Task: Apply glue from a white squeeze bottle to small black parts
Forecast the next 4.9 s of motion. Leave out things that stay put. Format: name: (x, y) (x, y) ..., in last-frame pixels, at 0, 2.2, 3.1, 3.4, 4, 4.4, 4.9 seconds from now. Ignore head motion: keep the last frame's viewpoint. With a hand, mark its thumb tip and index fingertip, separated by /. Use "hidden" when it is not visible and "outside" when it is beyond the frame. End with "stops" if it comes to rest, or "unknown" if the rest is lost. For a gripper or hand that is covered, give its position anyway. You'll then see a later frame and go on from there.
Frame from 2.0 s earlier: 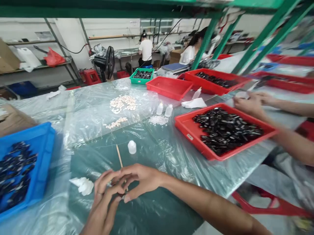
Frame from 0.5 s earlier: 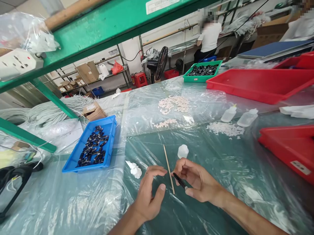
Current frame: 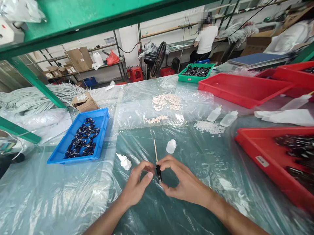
white squeeze glue bottle: (171, 146) (171, 146) (171, 144) (171, 145) (159, 165) (163, 163) (164, 166)
small black plastic part: hidden hidden (150, 167) (147, 169) (142, 165) (143, 163) (145, 166)
left hand: (153, 173)/(155, 171) (113, 183)/(116, 173) (149, 172)/(153, 166) (146, 171)/(149, 169) (142, 166)/(145, 163) (144, 166)/(146, 162) (145, 169)/(148, 163)
right hand: (163, 183)/(161, 173) (282, 141)/(290, 150) (172, 152)/(170, 140) (170, 150)/(167, 142) (161, 172)/(156, 159) (164, 171)/(158, 158) (163, 174)/(163, 160)

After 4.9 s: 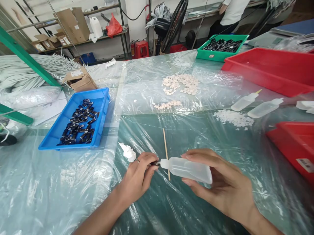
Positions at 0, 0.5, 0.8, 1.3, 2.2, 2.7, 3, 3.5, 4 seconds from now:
white squeeze glue bottle: (188, 170) (190, 169) (189, 170) (190, 173) (198, 148) (187, 154) (182, 159) (182, 175) (183, 174)
right hand: (184, 180)/(186, 161) (186, 178)/(194, 159) (187, 179)/(195, 161) (186, 182)/(195, 163) (208, 153)/(202, 140) (194, 161)/(191, 147) (185, 167)/(186, 152) (179, 183)/(189, 171) (181, 183)/(188, 167)

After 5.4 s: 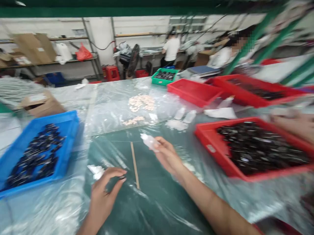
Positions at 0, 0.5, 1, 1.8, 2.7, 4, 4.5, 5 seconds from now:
white squeeze glue bottle: (150, 142) (146, 143) (141, 167) (141, 177) hidden (142, 153) stops
small black plastic part: (122, 176) (119, 176) (114, 174) (119, 179) (117, 178) (119, 182) (122, 186) (124, 188)
left hand: (124, 180)/(121, 177) (123, 180)/(121, 172) (117, 175)/(117, 172) (120, 178)/(122, 174) (120, 179)/(120, 175) (124, 184)/(123, 181) (127, 188)/(127, 186) (126, 191)/(127, 188)
right hand: (153, 142)/(151, 143) (148, 144)/(148, 140) (141, 175)/(137, 162) (139, 185)/(130, 175) unknown

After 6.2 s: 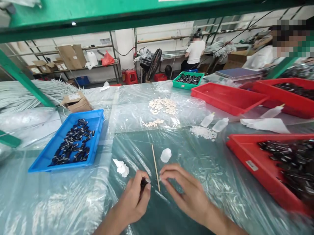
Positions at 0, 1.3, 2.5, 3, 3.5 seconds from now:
small black plastic part: (145, 183) (152, 190) (170, 200) (165, 192) (162, 186)
left hand: (149, 185)/(149, 186) (155, 191)/(157, 192) unknown
right hand: (167, 178)/(164, 177) (162, 193)/(156, 191) (175, 209)/(157, 189) unknown

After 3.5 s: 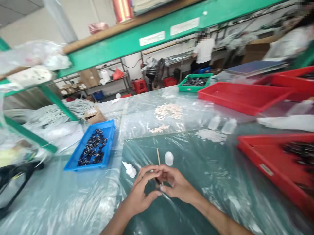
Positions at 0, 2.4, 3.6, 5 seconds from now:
white squeeze glue bottle: (169, 159) (169, 159) (169, 159) (163, 171)
small black plastic part: hidden hidden (151, 180) (144, 174)
left hand: (159, 191)/(159, 177) (114, 190)/(118, 186) (153, 180)/(153, 179) (146, 175)/(147, 171)
right hand: (159, 188)/(153, 175) (268, 133)/(265, 137) (161, 181)/(163, 177) (163, 178)/(162, 163)

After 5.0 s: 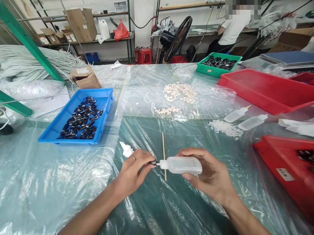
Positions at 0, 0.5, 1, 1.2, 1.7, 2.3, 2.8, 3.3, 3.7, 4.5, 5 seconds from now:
white squeeze glue bottle: (182, 165) (186, 171) (186, 172) (187, 171) (191, 184) (191, 173) (185, 159) (182, 160) (184, 165) (187, 174) (185, 170)
small black plastic part: (152, 163) (155, 167) (155, 168) (157, 168) (155, 168) (155, 169) (149, 161) (150, 162) (151, 164) (155, 166) (155, 165)
right hand: (182, 174)/(183, 154) (184, 183)/(187, 163) (184, 182)/(200, 153) (184, 181)/(207, 148) (184, 200)/(205, 170) (188, 184)/(208, 149) (192, 167)/(188, 141) (181, 169)/(187, 144) (180, 176)/(192, 152) (181, 184)/(199, 164) (181, 182)/(201, 155)

